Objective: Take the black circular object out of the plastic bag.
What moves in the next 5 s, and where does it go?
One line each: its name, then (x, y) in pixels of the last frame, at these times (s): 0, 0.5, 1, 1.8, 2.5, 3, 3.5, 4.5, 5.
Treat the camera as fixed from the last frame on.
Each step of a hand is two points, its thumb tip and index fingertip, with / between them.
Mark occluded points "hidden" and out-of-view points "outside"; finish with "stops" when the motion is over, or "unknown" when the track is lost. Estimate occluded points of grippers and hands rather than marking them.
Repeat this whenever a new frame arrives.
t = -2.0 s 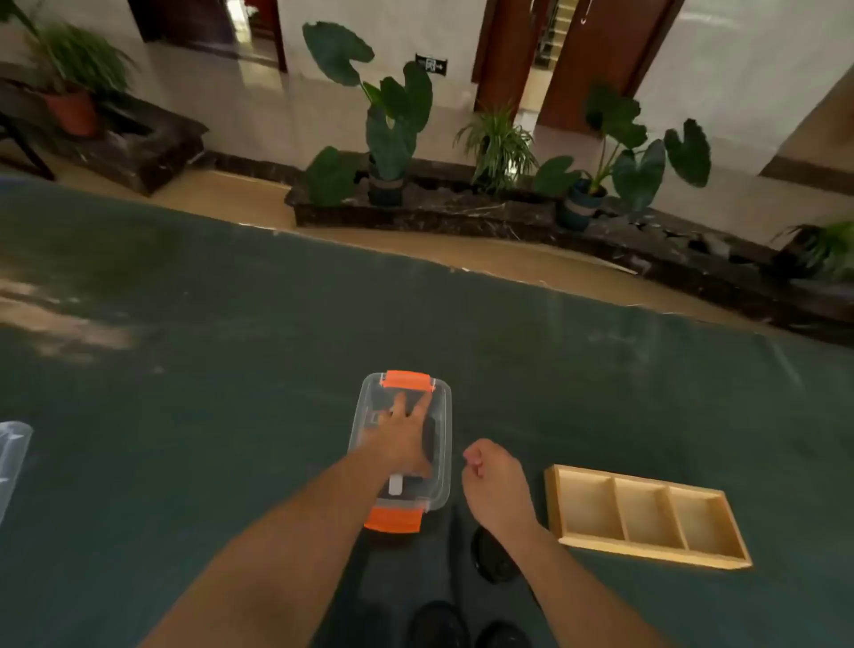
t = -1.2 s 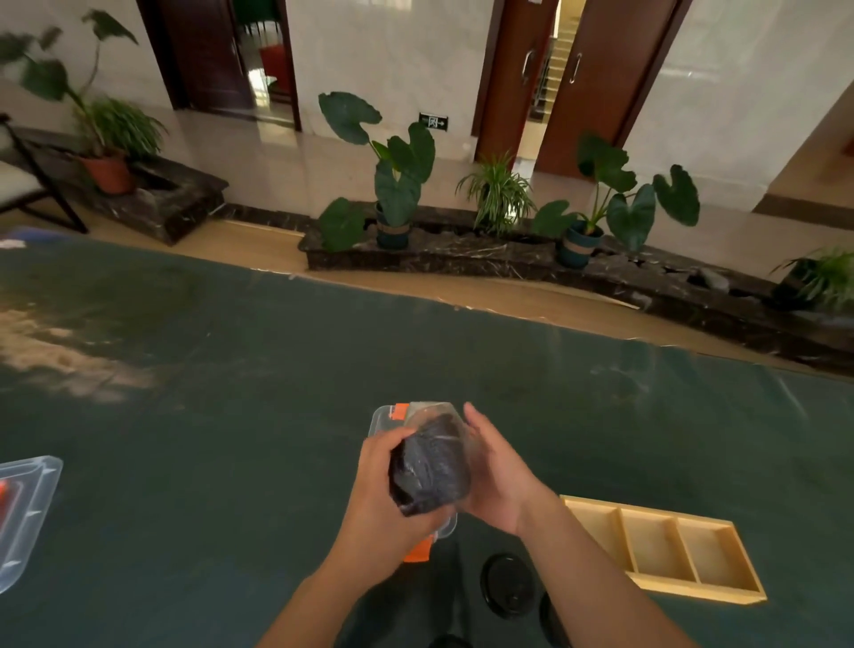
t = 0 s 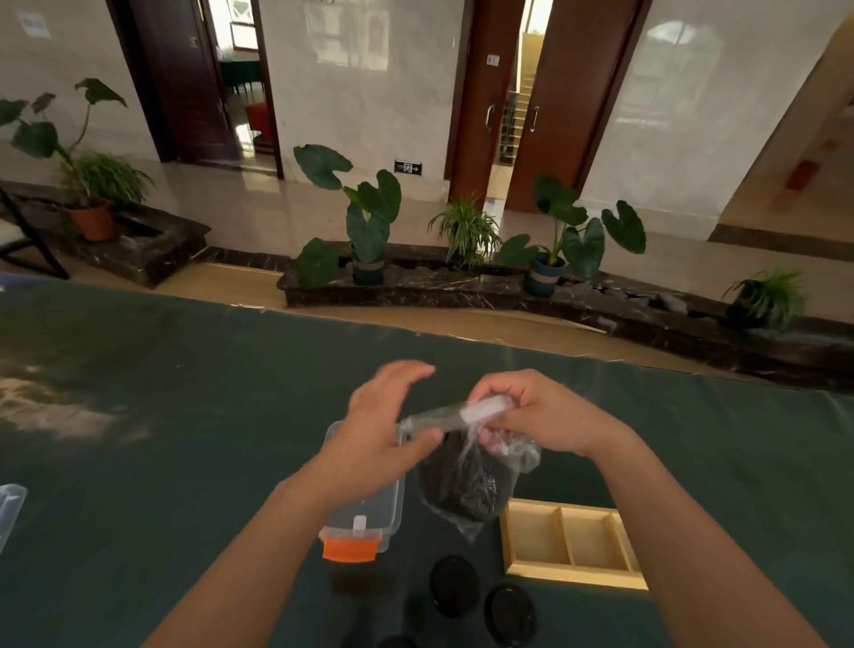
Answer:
clear plastic bag: (467, 468) (458, 501) (448, 498) (447, 479) (448, 494) (460, 486) (456, 531) (477, 527) (479, 530)
stack of black cup lids: (464, 481) (440, 511) (430, 527) (426, 515) (445, 537) (463, 523) (455, 573) (476, 547) (477, 541)
left hand: (442, 431)/(435, 373) (443, 406)/(447, 417) (457, 402)/(434, 443) (449, 417)/(428, 450) (449, 433)/(440, 470) (459, 458)/(446, 461) (467, 472)/(458, 485) (431, 509)/(429, 505) (427, 504)/(417, 503)
right hand: (485, 423)/(469, 414) (487, 423)/(486, 416) (459, 418)/(450, 431) (497, 424)/(485, 449) (482, 426)/(487, 437) (495, 425)/(495, 415) (448, 512)/(462, 517) (528, 501)/(502, 494) (529, 509)/(517, 511)

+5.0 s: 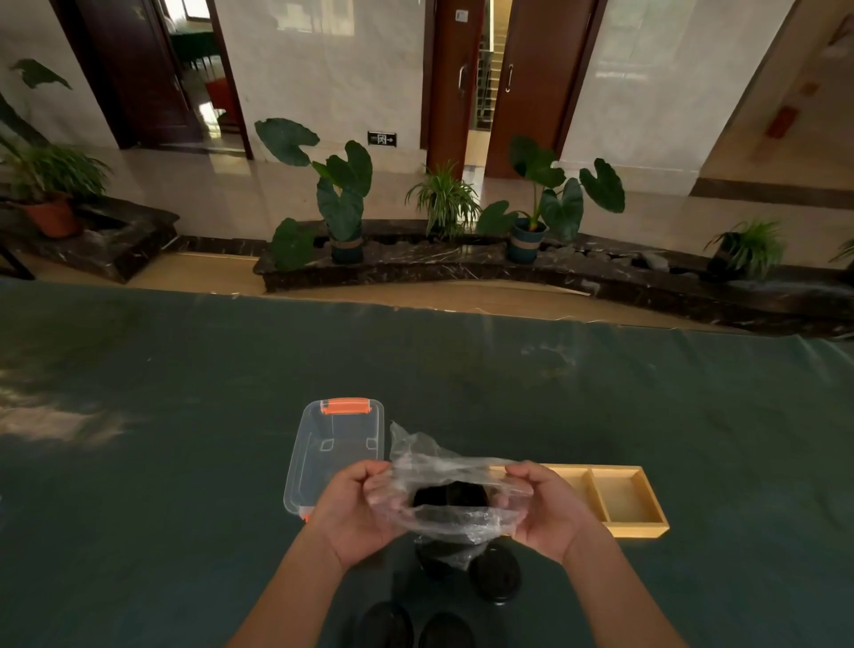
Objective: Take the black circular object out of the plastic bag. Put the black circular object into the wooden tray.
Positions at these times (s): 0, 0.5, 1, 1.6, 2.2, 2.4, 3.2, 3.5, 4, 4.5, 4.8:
clear plastic bag: (451, 497) (446, 486) (455, 466) (451, 464) (421, 461) (421, 463) (432, 468) (438, 466) (440, 492) stops
stack of black cup lids: (450, 508) (449, 488) (454, 460) (446, 465) (424, 464) (422, 471) (421, 495) (416, 468) (475, 452) (501, 506) (539, 552)
left hand: (398, 477)/(388, 477) (401, 463)/(419, 469) (421, 448)/(430, 448) (421, 432)/(436, 448) (415, 482)/(391, 474) (418, 517)/(419, 496) (420, 503)/(414, 473) (393, 446)/(422, 449) (426, 405)/(466, 437) (508, 500)/(497, 477) (577, 576)/(540, 527)
right hand: (501, 473)/(489, 475) (505, 454)/(505, 471) (502, 431)/(483, 427) (491, 436)/(469, 438) (446, 440)/(433, 440) (435, 457)/(429, 449) (424, 481)/(422, 466) (419, 501)/(416, 442) (484, 463)/(499, 419) (521, 578)/(531, 484) (528, 590)/(555, 489)

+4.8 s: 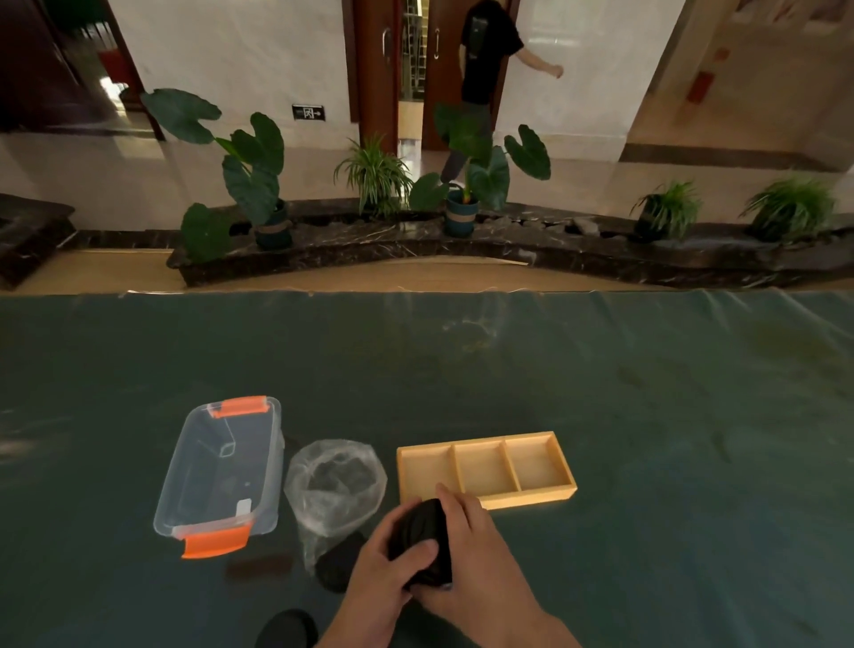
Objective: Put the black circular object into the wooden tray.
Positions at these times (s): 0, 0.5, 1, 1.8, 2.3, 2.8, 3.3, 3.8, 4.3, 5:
stack of black cup lids: (419, 542) (416, 510) (413, 510) (399, 550) (405, 540) (442, 495) (467, 488) (464, 491) (430, 517) (454, 497)
left hand: (451, 564)/(429, 513) (397, 482)/(422, 478) (401, 484)/(408, 476) (401, 568)/(396, 534) (407, 555)/(400, 519) (443, 486)/(441, 464) (451, 468)/(461, 456) (451, 467)/(459, 460) (403, 510)/(418, 488) (431, 489)/(438, 468)
right hand: (404, 585)/(439, 472) (408, 531)/(432, 450) (416, 501)/(435, 434) (413, 493)/(427, 444) (408, 490)/(432, 447) (434, 531)/(430, 450) (471, 522)/(464, 440) (478, 498)/(480, 430) (471, 485)/(484, 442) (488, 437)/(486, 460)

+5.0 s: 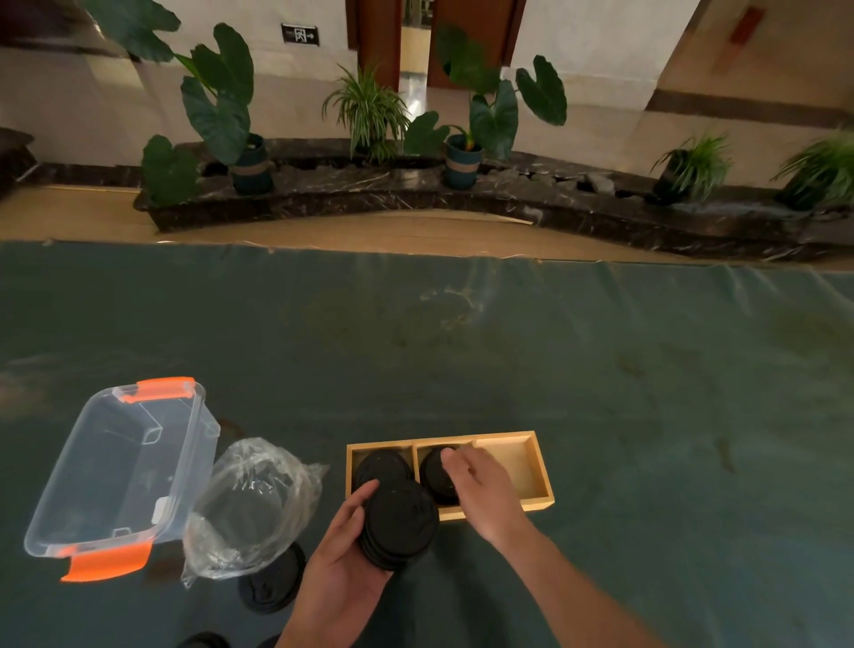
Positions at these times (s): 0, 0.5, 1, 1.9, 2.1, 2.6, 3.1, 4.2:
stack of black cup lids: (398, 522) (496, 491) (510, 468) stops
black cup lid: (343, 575) (343, 575) (343, 575) (343, 575) (343, 575) (343, 575) (339, 581) outside
black cup lid: (203, 641) (203, 641) (203, 641) (203, 641) (203, 641) (203, 641) outside outside
left hand: (369, 514)/(384, 484) (490, 487)/(484, 469) (502, 450)/(503, 452) (505, 459)/(499, 443) (505, 458)/(498, 439) (437, 537)/(440, 530) outside outside/(192, 633)
right hand: (447, 449)/(446, 472) (509, 488)/(509, 467) (522, 470)/(536, 465) (523, 464)/(531, 468) (526, 464)/(528, 463) (467, 515)/(470, 522) (320, 613)/(342, 577) outside

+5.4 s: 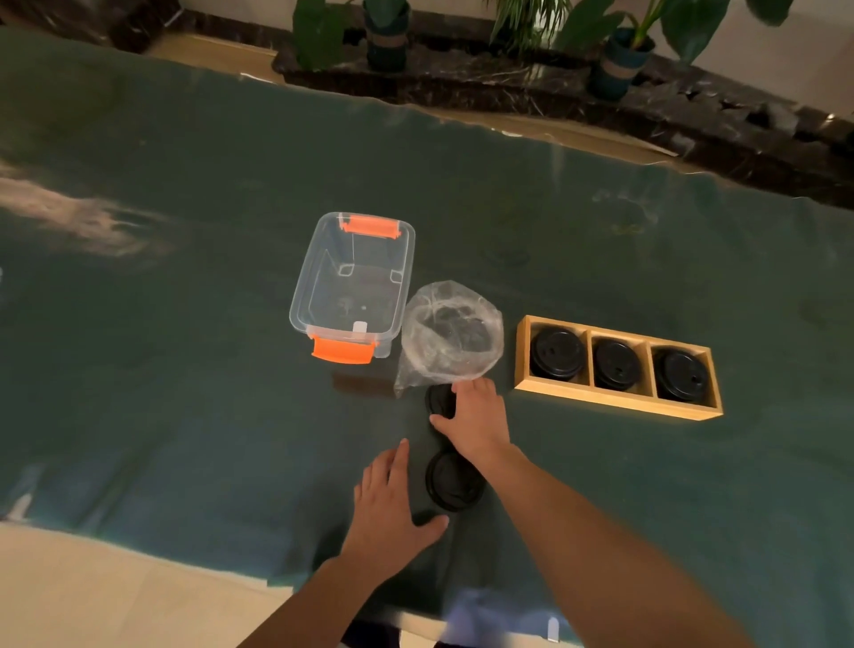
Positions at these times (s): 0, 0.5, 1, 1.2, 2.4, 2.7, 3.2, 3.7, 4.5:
clear plastic bag: (450, 334) (450, 334) (450, 334) (450, 334) (450, 334) (450, 334) (450, 334) (450, 334) (500, 407)
black cup lid: (447, 401) (450, 477) (456, 478) (461, 477) (657, 400) (637, 346) (626, 358) stops
left hand: (448, 516)/(403, 439) (426, 462)/(424, 451) (442, 469)/(438, 457) (441, 470)/(436, 454) (644, 397)/(639, 385) (630, 332)/(623, 333) (616, 345)/(610, 335) (615, 342)/(605, 334) (556, 358)/(545, 323)
right hand: (431, 417)/(453, 389) (436, 508)/(454, 471) (441, 509)/(464, 466) (478, 484)/(490, 466) (678, 428)/(669, 408) (652, 359)/(651, 371) (638, 372)/(644, 370) (638, 368)/(645, 358) (605, 385)/(602, 377)

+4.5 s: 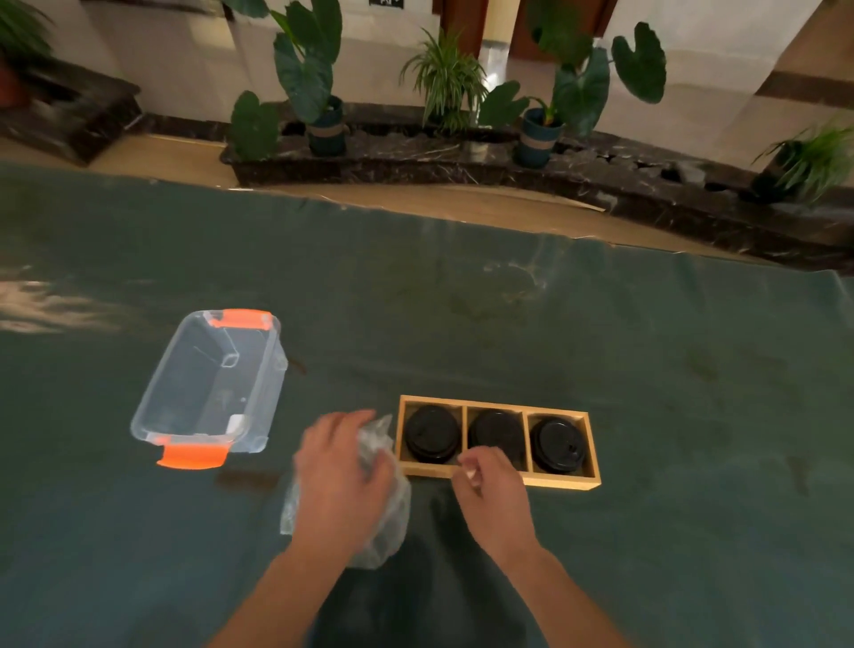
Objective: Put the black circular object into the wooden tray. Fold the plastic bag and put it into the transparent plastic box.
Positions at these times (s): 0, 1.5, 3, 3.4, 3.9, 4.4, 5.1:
clear plastic bag: (358, 501) (174, 549) (214, 445) (264, 409) (238, 422) (259, 458) (205, 376)
left hand: (379, 453)/(368, 416) outside/(84, 535) outside (137, 548)/(154, 544) (41, 525)/(17, 547) outside (58, 513)/(1, 535)
right hand: (456, 469)/(456, 460) (187, 487)/(227, 515) (149, 617)/(160, 593) (234, 507)/(238, 524) (362, 472)/(342, 466) (285, 401)/(300, 414) (284, 388)/(313, 367)

